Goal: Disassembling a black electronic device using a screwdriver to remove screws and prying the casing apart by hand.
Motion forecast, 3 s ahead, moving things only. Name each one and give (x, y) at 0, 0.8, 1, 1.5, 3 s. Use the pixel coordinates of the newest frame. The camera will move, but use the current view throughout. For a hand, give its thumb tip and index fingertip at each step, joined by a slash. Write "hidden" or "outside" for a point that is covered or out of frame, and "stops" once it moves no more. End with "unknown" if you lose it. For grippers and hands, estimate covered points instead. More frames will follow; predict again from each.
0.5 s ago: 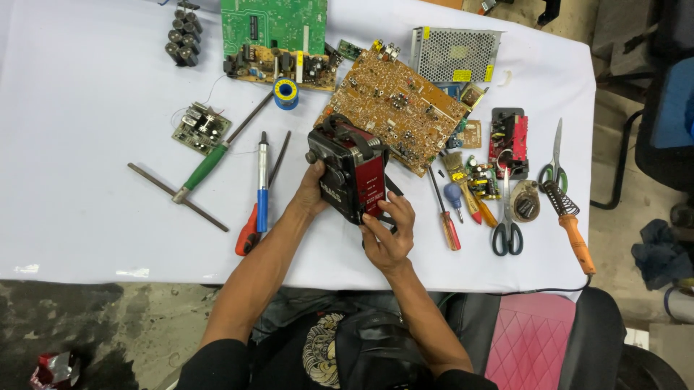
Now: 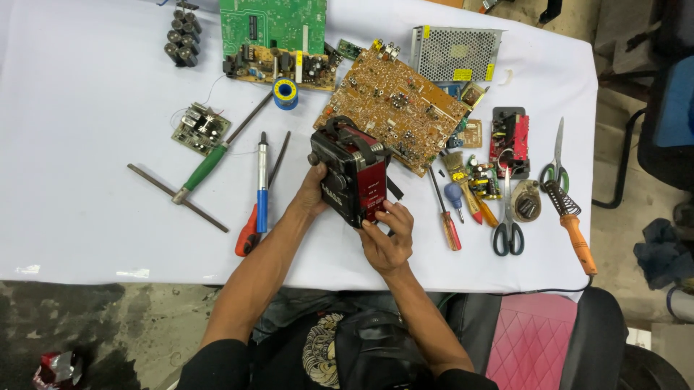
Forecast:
black and red portable radio with strap: (349, 173) (345, 178) (348, 180) (347, 180) (360, 186)
left hand: (333, 158)/(347, 149) (319, 152)/(342, 154) (319, 153)/(343, 156) (322, 154)/(346, 154) (342, 169)/(358, 158)
right hand: (356, 224)/(361, 222) (361, 202)/(378, 167) (373, 197)/(374, 183) (430, 170)/(439, 149) (396, 196)/(383, 163)

